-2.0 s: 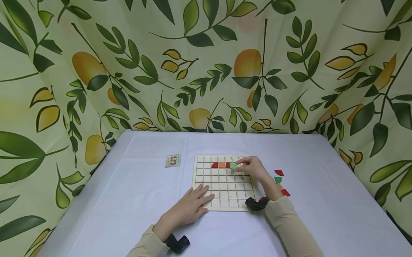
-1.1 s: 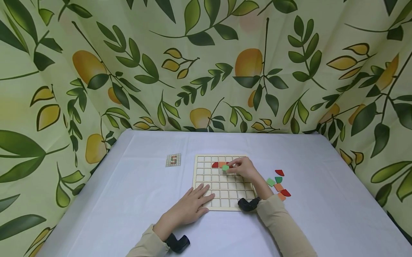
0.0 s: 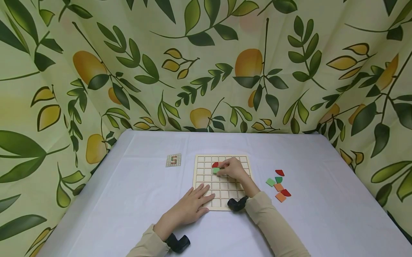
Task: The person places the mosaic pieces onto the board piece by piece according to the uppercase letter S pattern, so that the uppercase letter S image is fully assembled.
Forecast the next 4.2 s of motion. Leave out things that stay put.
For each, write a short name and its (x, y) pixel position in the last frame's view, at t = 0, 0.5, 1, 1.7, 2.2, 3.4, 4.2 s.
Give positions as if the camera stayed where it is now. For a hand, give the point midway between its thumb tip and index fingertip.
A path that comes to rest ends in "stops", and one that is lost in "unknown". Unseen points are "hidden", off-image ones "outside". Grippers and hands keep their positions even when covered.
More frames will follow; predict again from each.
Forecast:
right hand: (219, 172) (219, 173) (219, 173) (224, 173) (234, 172) (265, 180) (278, 183)

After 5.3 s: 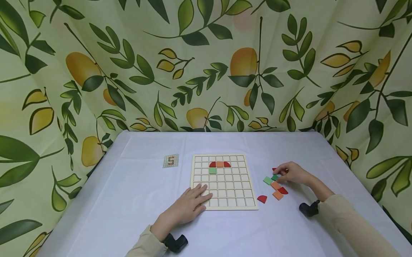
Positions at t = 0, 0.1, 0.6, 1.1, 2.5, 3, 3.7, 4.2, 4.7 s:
dark green quarter-circle tile: (275, 178) (275, 178) (275, 178) (272, 176) (255, 178) (246, 179) (236, 177) (228, 177) (220, 177)
right hand: (278, 180) (278, 180) (281, 181) (278, 179) (261, 181) (251, 182) (241, 181) (232, 182) (224, 181)

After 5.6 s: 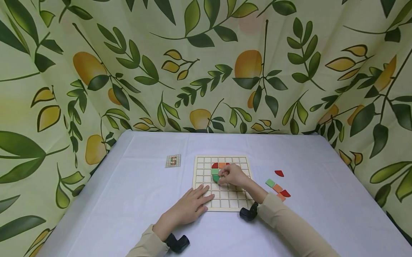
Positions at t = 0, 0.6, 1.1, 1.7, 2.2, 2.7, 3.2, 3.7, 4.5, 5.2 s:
right hand: (220, 182) (220, 181) (220, 181) (223, 182) (231, 184) (238, 189) (248, 191) (257, 191) (272, 192) (281, 192)

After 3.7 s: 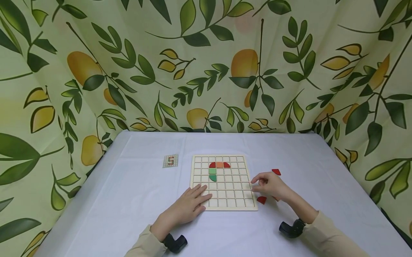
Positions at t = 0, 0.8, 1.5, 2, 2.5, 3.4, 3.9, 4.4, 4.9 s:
orange square tile: (275, 187) (275, 187) (275, 187) (274, 186) (274, 187) (274, 185) (274, 184) (273, 181) (269, 179)
right hand: (254, 189) (269, 190) (278, 191) (277, 189) (279, 189) (279, 188) (280, 187) (279, 185) (274, 183)

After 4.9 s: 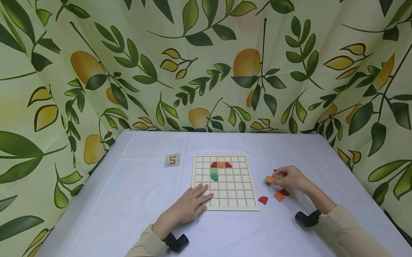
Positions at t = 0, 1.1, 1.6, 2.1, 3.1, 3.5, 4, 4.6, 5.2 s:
orange square tile: (270, 179) (255, 177) (250, 177) (244, 177) (233, 177) (230, 177) (226, 178) (223, 177) (222, 178)
right hand: (276, 183) (260, 181) (254, 180) (248, 180) (237, 180) (234, 180) (229, 180) (226, 180) (226, 180)

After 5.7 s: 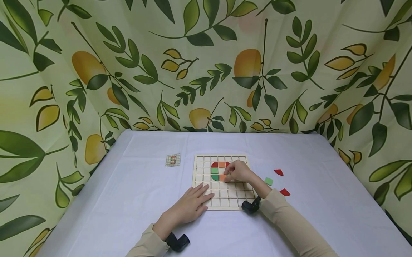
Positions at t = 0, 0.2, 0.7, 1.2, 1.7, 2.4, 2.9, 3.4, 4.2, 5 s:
right hand: (227, 180) (226, 180) (229, 179) (236, 179) (243, 182) (253, 190) (258, 196) (263, 200) (266, 204) (267, 203)

